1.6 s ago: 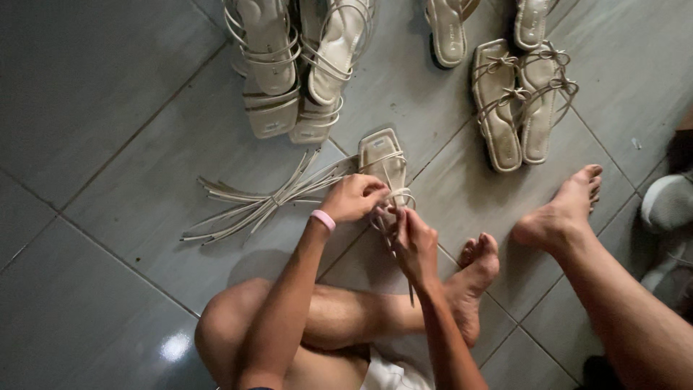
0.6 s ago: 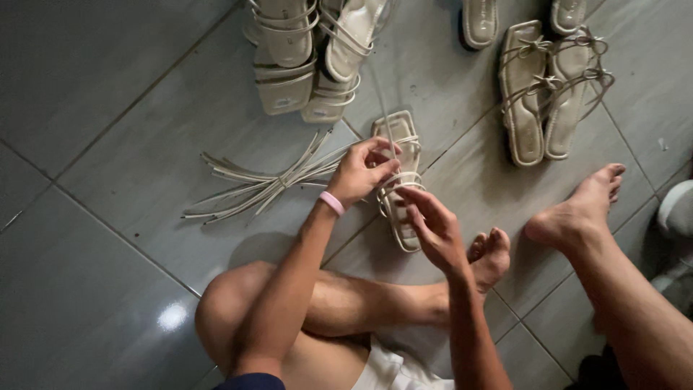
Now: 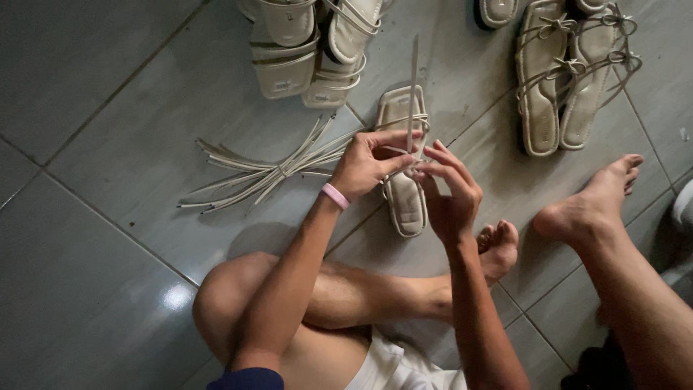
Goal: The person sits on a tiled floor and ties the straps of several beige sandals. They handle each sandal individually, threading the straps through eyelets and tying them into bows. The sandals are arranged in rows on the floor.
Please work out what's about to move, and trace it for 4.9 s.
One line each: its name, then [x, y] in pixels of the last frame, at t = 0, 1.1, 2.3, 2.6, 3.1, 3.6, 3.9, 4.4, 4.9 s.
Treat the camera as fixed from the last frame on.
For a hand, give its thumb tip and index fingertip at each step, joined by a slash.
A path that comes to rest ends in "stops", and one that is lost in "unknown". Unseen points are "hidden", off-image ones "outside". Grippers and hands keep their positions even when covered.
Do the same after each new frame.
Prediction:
beige square-toe sandal: [403, 163] [404, 164] [399, 158] [397, 155] [419, 212] [429, 225] [429, 223] stops
thin beige strap: [410, 119] [415, 152] [432, 138] [481, 155] [495, 225] [479, 264] [450, 257] [447, 241] [451, 240]
left hand: [412, 159]/[420, 134] [407, 182]/[415, 136] [418, 172]/[418, 163] [419, 167]/[419, 162] [436, 224]/[426, 226] [436, 232]/[430, 231] [438, 231]/[432, 231] [437, 238]/[431, 238] [436, 242]/[437, 240]
right hand: [418, 169]/[422, 162] [415, 170]/[416, 165] [427, 146]/[424, 143] [438, 164]/[431, 160] [452, 230]/[443, 230] [474, 229]/[462, 224] [450, 263]/[448, 243] [453, 259]/[455, 235] [455, 253]/[460, 241]

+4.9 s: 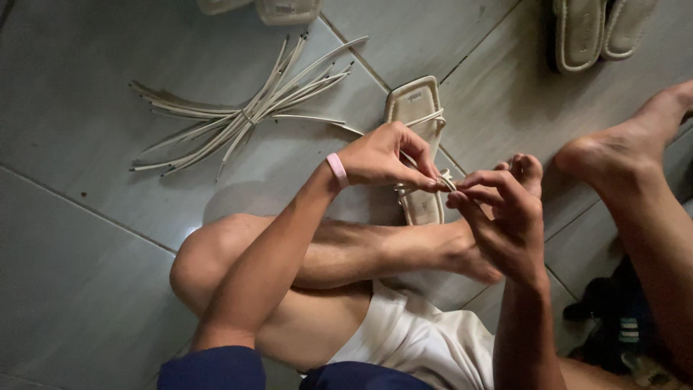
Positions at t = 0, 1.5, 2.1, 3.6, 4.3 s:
beige square-toe sandal: [418, 156] [414, 164] [411, 160] [414, 168] [412, 170]
thin beige strap: [449, 184] [455, 206] [421, 205] [449, 170] [413, 198]
right hand: [452, 202]/[461, 187] [468, 242]/[474, 234] [404, 222]/[399, 217] [448, 205]/[456, 200] [400, 214]/[394, 207]

